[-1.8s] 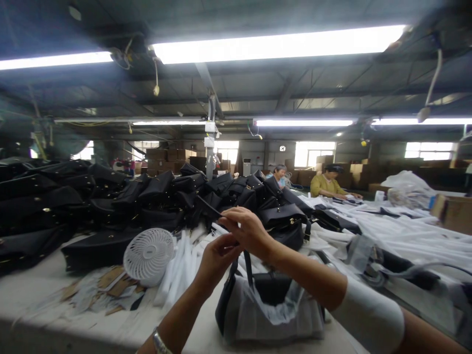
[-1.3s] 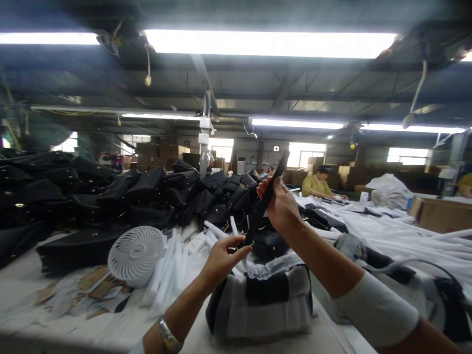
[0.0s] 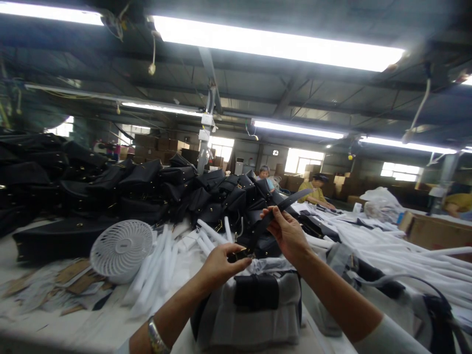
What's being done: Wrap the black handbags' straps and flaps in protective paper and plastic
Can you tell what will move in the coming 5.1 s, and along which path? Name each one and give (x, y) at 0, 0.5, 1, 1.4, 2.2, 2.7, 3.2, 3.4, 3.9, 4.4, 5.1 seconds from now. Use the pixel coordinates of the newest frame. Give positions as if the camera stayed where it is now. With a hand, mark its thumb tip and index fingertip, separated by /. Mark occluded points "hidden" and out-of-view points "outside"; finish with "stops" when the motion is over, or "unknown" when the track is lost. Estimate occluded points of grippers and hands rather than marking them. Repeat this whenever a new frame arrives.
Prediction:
left hand: (252, 260)/(251, 258) (252, 262)/(252, 259) (250, 258)/(249, 253) (244, 247)/(245, 247) (244, 248)/(242, 245) (244, 250)/(241, 249) (237, 256)/(236, 242) (229, 253)/(229, 240) (234, 260)/(231, 248) (236, 265)/(234, 251) (222, 255)/(225, 242)
right hand: (272, 207)/(270, 210) (261, 226)/(256, 228) (264, 223)/(260, 224) (254, 233)/(249, 232) (243, 241)/(242, 253) (245, 210)/(240, 209) (284, 173)/(272, 177) (285, 176)/(269, 187) (251, 243)/(266, 256) (245, 247)/(255, 260) (225, 268)/(223, 244)

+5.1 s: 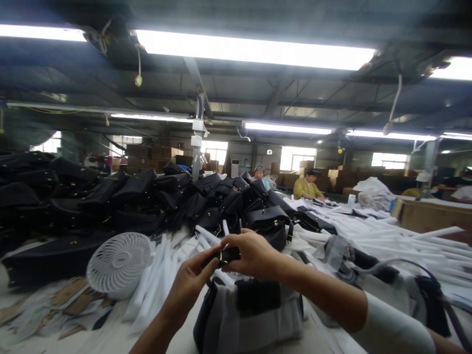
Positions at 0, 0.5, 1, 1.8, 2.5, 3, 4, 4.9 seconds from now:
black handbag with buckled strap, partly wrapped in white paper: (251, 312) (250, 308) (249, 305) (239, 308) (252, 305) (255, 303) (246, 298) (237, 312)
left hand: (220, 258)/(222, 245) (151, 305)/(149, 296) (152, 326)/(147, 318) (187, 273)/(183, 269) (239, 269)/(242, 260) (234, 267)/(234, 260) (220, 275)/(217, 269) (216, 284)/(214, 270)
right hand: (224, 270)/(220, 248) (227, 270)/(223, 253) (227, 263)/(219, 246) (200, 268)/(201, 269) (243, 255)/(241, 240) (237, 269)/(234, 259) (235, 203)/(235, 211) unknown

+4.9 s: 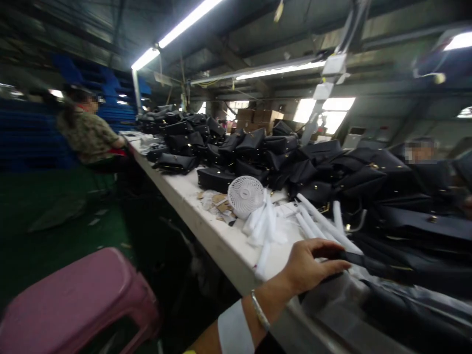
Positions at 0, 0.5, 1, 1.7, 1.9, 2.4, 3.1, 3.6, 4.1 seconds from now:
black handbag with buckled strap, partly wrapped in white paper: (391, 320) (405, 325) (406, 329) (405, 328) (403, 325) (397, 323) (403, 327) (398, 328) (396, 326)
left hand: (360, 269)/(346, 250) (355, 265)/(343, 244) (353, 267)/(340, 245) (356, 271)/(348, 255) (359, 273)/(354, 260) (357, 272)/(350, 258) (344, 260)/(342, 248) (285, 254)/(275, 243) (273, 271)/(267, 263)

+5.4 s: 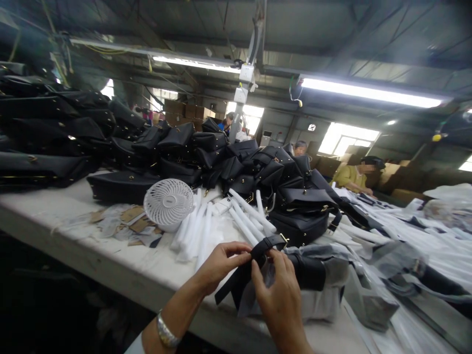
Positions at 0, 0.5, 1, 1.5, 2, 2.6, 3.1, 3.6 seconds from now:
black handbag with buckled strap, partly wrapped in white paper: (295, 282) (282, 276) (279, 275) (278, 274) (278, 274) (282, 273) (284, 269) (289, 271)

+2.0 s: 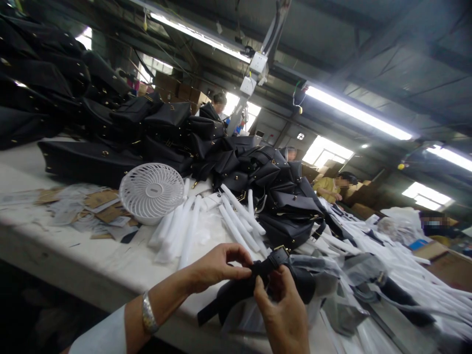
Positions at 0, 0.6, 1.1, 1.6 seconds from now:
black handbag with buckled strap, partly wrapped in white paper: (279, 291) (283, 290) (283, 285) (290, 288)

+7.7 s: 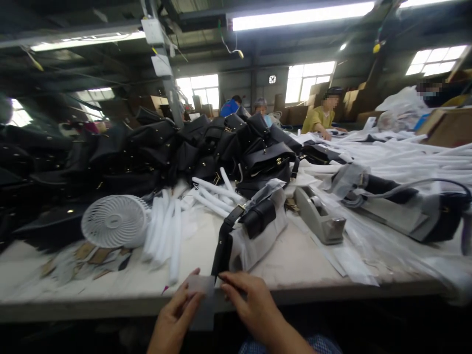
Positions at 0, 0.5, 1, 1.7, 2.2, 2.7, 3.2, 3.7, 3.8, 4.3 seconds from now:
translucent plastic sleeve: (201, 301) (203, 313) (191, 337) outside outside outside outside outside outside outside
left hand: (200, 293)/(204, 287) (205, 307)/(212, 306) (192, 334)/(200, 319) (177, 346)/(191, 339) outside outside outside outside outside (190, 339)/(196, 325)
right hand: (224, 287)/(216, 278) (220, 275)/(217, 292) (216, 291)/(225, 310) (215, 293)/(218, 304) (212, 296)/(217, 307) (211, 293)/(213, 303) (212, 294)/(214, 304) (211, 295)/(213, 304) (211, 294)/(214, 305) (212, 292)/(212, 299)

